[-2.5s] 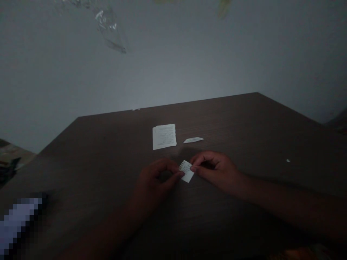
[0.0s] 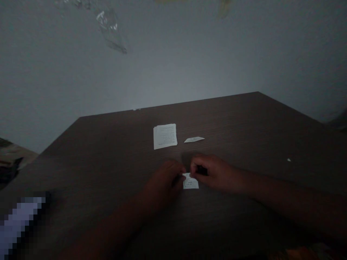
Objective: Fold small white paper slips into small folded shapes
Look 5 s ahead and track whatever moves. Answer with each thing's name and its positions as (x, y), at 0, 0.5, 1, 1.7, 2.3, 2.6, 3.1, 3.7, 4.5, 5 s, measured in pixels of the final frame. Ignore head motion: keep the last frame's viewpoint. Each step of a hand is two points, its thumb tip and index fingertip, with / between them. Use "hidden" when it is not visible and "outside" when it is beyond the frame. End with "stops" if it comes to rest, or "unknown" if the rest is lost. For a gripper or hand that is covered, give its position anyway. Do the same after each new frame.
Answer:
small folded white paper slip: (190, 181) (191, 180) (191, 178) (191, 178) (192, 179) (192, 178) (191, 179) (194, 180) (194, 180) (192, 172)
right hand: (191, 177)/(194, 177) (188, 174)/(189, 178) (194, 169)/(193, 173) (199, 165)/(203, 169) (199, 171)/(197, 174) (200, 172)/(196, 176) (196, 171)/(193, 176) (198, 172)/(197, 177) (203, 175)/(200, 180) (197, 168)/(188, 166)

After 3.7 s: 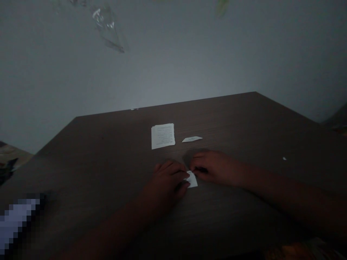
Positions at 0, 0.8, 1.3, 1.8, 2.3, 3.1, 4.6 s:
small folded white paper slip: (192, 179) (191, 179) (189, 172) (189, 173) (190, 172) (190, 175) (188, 174)
left hand: (180, 182)/(189, 180) (181, 183)/(189, 181) (178, 178)/(187, 173) (179, 174)/(187, 176) (180, 175)/(187, 174) (181, 177)/(187, 180) (182, 193)/(188, 186)
right hand: (195, 172)/(194, 177) (200, 175)/(198, 179) (194, 167)/(186, 165) (189, 171)/(187, 174) (187, 178)/(186, 173) (189, 175)/(189, 172) (188, 169)/(190, 168)

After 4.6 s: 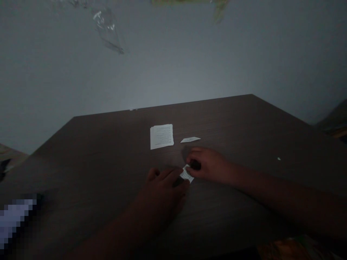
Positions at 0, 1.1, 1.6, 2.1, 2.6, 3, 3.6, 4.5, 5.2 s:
left hand: (181, 193)/(186, 186) (178, 201)/(188, 189) (177, 200)/(188, 190) (176, 198)/(189, 188) (176, 200)/(187, 189) (175, 201)/(189, 190) (176, 202)/(188, 189) (177, 201)/(188, 190) (176, 198)/(187, 191)

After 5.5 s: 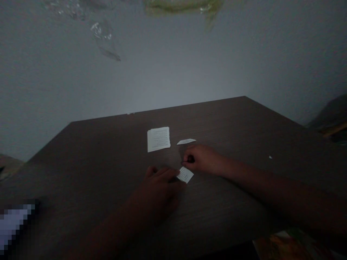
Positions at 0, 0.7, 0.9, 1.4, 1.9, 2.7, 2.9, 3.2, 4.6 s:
small folded white paper slip: (185, 175) (183, 177) (184, 176) (187, 176) (186, 176) (184, 167) (184, 167) (180, 170) (177, 169)
left hand: (173, 195)/(184, 188) (172, 179)/(179, 182) (172, 181)/(179, 184) (176, 181)/(180, 183) (177, 181)/(178, 184) (177, 189)/(183, 178) (177, 188)/(183, 177) (172, 182)/(178, 182) (170, 172)/(175, 171)
right hand: (184, 164)/(185, 166) (182, 176)/(185, 170) (181, 179)/(184, 172) (184, 182)/(186, 176) (185, 175)/(189, 173) (183, 170)/(185, 168) (184, 169)/(185, 165) (182, 172)/(182, 169) (181, 170)/(180, 173)

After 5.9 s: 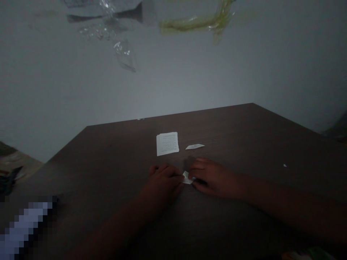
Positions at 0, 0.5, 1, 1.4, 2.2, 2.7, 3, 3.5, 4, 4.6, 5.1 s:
right hand: (191, 184)/(189, 184) (191, 186)/(186, 185) (187, 184)/(188, 187) (192, 181)/(194, 186) (190, 177)/(193, 181) (188, 184)/(181, 183) (187, 191)/(181, 184) (190, 182)/(185, 185) (189, 181)/(185, 185) stops

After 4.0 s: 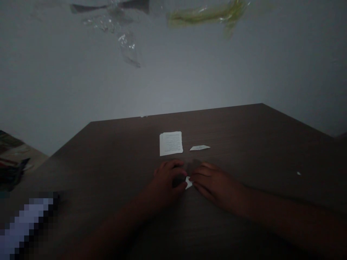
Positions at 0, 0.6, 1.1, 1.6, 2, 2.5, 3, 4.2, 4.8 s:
left hand: (179, 184)/(186, 179) (183, 184)/(188, 180) (183, 186)/(187, 179) (181, 180)/(187, 182) (182, 184)/(185, 186) (182, 185)/(186, 186) (183, 183)/(186, 185) (181, 186)/(190, 182) (180, 189)/(191, 190)

